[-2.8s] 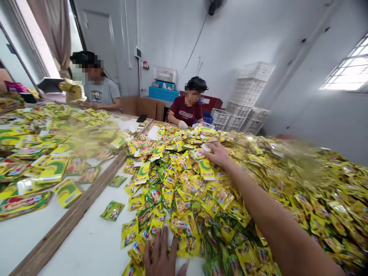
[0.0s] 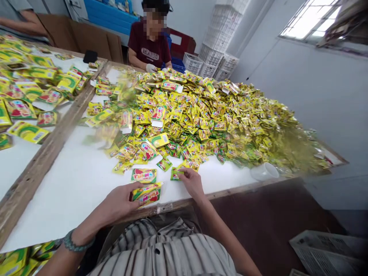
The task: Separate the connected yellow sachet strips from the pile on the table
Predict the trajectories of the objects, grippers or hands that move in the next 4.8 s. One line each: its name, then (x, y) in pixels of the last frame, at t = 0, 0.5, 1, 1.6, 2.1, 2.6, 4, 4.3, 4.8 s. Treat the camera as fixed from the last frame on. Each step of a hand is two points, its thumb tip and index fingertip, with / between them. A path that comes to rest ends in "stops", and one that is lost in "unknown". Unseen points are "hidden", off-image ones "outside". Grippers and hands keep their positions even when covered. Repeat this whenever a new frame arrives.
yellow watermelon-print carton: (146, 195) (159, 189) (161, 184) (169, 181) (162, 182) (161, 183) (65, 125) (65, 125) hidden
yellow watermelon-print carton: (144, 176) (144, 176) (144, 176) (144, 176) (144, 176) (144, 176) (144, 176) (151, 169) (153, 171)
small green sachet: (177, 174) (173, 178) (172, 176) (169, 180) (167, 176) hidden hidden hidden hidden
small green sachet: hidden hidden hidden hidden (185, 171) (172, 185) (173, 186) (175, 184) (174, 180)
small yellow sachet: hidden hidden hidden hidden hidden (190, 171) (188, 173) (187, 176) (183, 176)
left hand: (145, 197)/(147, 186) (160, 185)/(159, 183) (158, 182)/(157, 178) (163, 185)/(162, 181) (160, 182)/(157, 176) (160, 184)/(158, 175) (145, 165)/(140, 165) (173, 183)/(171, 183) (161, 173)/(156, 167)
right hand: (180, 173)/(178, 171) (175, 176)/(177, 170) (175, 175)/(180, 177) (174, 178)/(175, 181) (190, 163)/(187, 159) (167, 176)/(169, 178) (188, 172)/(192, 168) (186, 173)/(188, 176) (182, 172)/(185, 177)

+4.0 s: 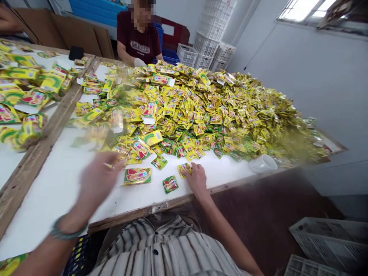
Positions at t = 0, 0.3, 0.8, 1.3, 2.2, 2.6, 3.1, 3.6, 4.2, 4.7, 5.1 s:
yellow watermelon-print carton: (137, 176) (146, 167) (148, 170) (154, 186) (160, 187) (153, 186) (150, 189) (149, 190) (144, 195) hidden hidden
small green sachet: (170, 184) (172, 181) (171, 177) (170, 170) (169, 173) (165, 170) hidden hidden hidden hidden hidden
small yellow sachet: (185, 169) (183, 173) (178, 173) (176, 167) (175, 167) (174, 164) (164, 173) (159, 173) hidden hidden hidden
left hand: (137, 165)/(133, 165) (169, 181)/(167, 181) (156, 172)/(151, 166) (142, 179)/(137, 178) (168, 183)/(161, 181) (161, 178)/(158, 169) (162, 180)/(162, 168) (159, 179)/(158, 170) (151, 175)/(155, 172) (58, 140)/outside (142, 156)/(150, 144)
right hand: (184, 169)/(189, 165) (182, 170)/(185, 173) (177, 170)/(181, 174) (177, 165)/(181, 169) (173, 162)/(177, 164) (176, 162)/(176, 162) (166, 171)/(160, 172) (159, 173)/(158, 168) (147, 188)/(149, 172) (164, 155)/(167, 150) (162, 168)/(167, 160)

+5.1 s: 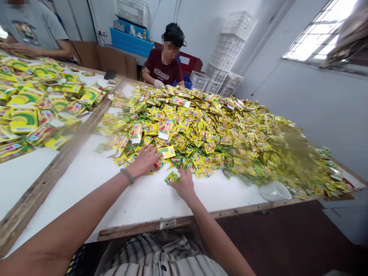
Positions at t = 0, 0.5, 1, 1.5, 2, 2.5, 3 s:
yellow watermelon-print carton: (156, 163) (151, 187) (136, 202) (133, 205) (120, 197) (131, 203) (133, 205)
small green sachet: (172, 179) (177, 172) (152, 184) (147, 188) (130, 181) hidden hidden
small yellow sachet: hidden hidden hidden hidden (140, 174) (150, 184) (150, 186)
left hand: (153, 167)/(161, 156) (157, 181)/(154, 173) (141, 192)/(142, 182) (140, 195)/(142, 186) (126, 188)/(123, 179) (137, 192)/(140, 183) (138, 195)/(143, 183)
right hand: (170, 181)/(176, 174) (174, 171)/(174, 173) (149, 188)/(151, 187) (148, 193)/(152, 193) (149, 177)/(142, 172) (148, 181)/(146, 182) (148, 185)/(146, 185)

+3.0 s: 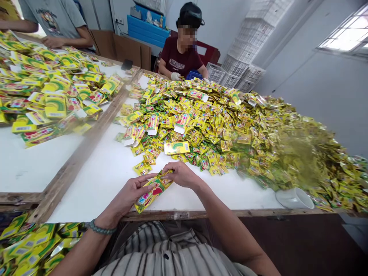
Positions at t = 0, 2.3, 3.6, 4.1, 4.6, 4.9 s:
yellow watermelon-print carton: (177, 147) (154, 181) (146, 182) stops
small green sachet: hidden (189, 154) (173, 179) (171, 180) (186, 178) (194, 176)
left hand: (156, 186)/(158, 174) (160, 175)/(153, 175) (167, 173)/(166, 178) (165, 172)/(164, 177) (180, 173)/(179, 177) (184, 163)/(178, 164)
right hand: (163, 177)/(162, 178) (187, 153)/(191, 154) (171, 184)/(170, 188) (173, 184)/(174, 195) (182, 179)/(182, 179) (192, 175)/(196, 183)

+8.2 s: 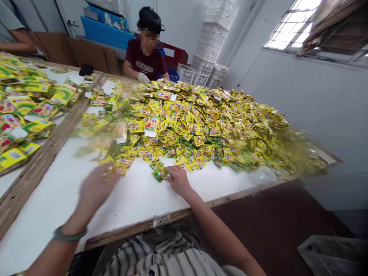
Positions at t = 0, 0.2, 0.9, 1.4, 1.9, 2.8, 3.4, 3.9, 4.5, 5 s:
yellow watermelon-print carton: hidden hidden hidden hidden (99, 146) (139, 166) (143, 183) (136, 191) (122, 206) hidden
small green sachet: (159, 172) (148, 192) (139, 193) stops
small green sachet: hidden (162, 184) (160, 176) (146, 176) (154, 177) (164, 168) hidden hidden hidden hidden
small yellow sachet: hidden (177, 165) (177, 173) (157, 178) (161, 178) (171, 168) (156, 171) hidden hidden hidden
left hand: (118, 171)/(112, 165) (151, 184)/(149, 174) (162, 176)/(158, 173) (154, 176)/(151, 178) (103, 140)/(83, 137) (146, 170)/(139, 170) (144, 178)/(142, 178) (142, 183)/(141, 175) (133, 195)/(134, 188) (79, 149)/(71, 154)
right hand: (163, 178)/(161, 169) (166, 177)/(164, 171) (174, 173)/(176, 167) (154, 179)/(159, 169) (157, 176)/(158, 178) (167, 167)/(167, 166) (154, 172)/(153, 171) (148, 175)/(146, 168) (127, 192)/(128, 177) (153, 165)/(156, 163)

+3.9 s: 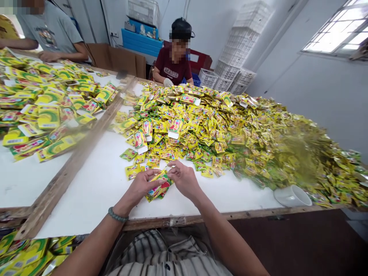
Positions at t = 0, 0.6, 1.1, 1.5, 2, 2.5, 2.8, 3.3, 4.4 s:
yellow watermelon-print carton: (159, 186) (146, 198) hidden hidden hidden hidden hidden hidden hidden
yellow watermelon-print carton: (140, 142) (140, 142) (140, 142) (140, 142) (140, 142) (140, 142) (141, 141) (139, 139) (154, 177)
small yellow sachet: hidden hidden hidden hidden (164, 163) (167, 162) (173, 161) stops
left hand: (165, 180)/(163, 173) (157, 190)/(156, 184) (118, 142)/(111, 144) (159, 159)/(155, 157) (166, 165)/(163, 166) (171, 162)/(165, 161) (136, 146)/(146, 137) (126, 145)/(136, 136) (159, 173)/(157, 172)
right hand: (171, 174)/(170, 167) (152, 186)/(153, 173) (174, 165)/(176, 164) (169, 168)/(173, 169) (166, 163)/(168, 163) (171, 162)/(169, 162) (171, 160)/(171, 161) (168, 165)/(170, 159) (169, 166)/(167, 163)

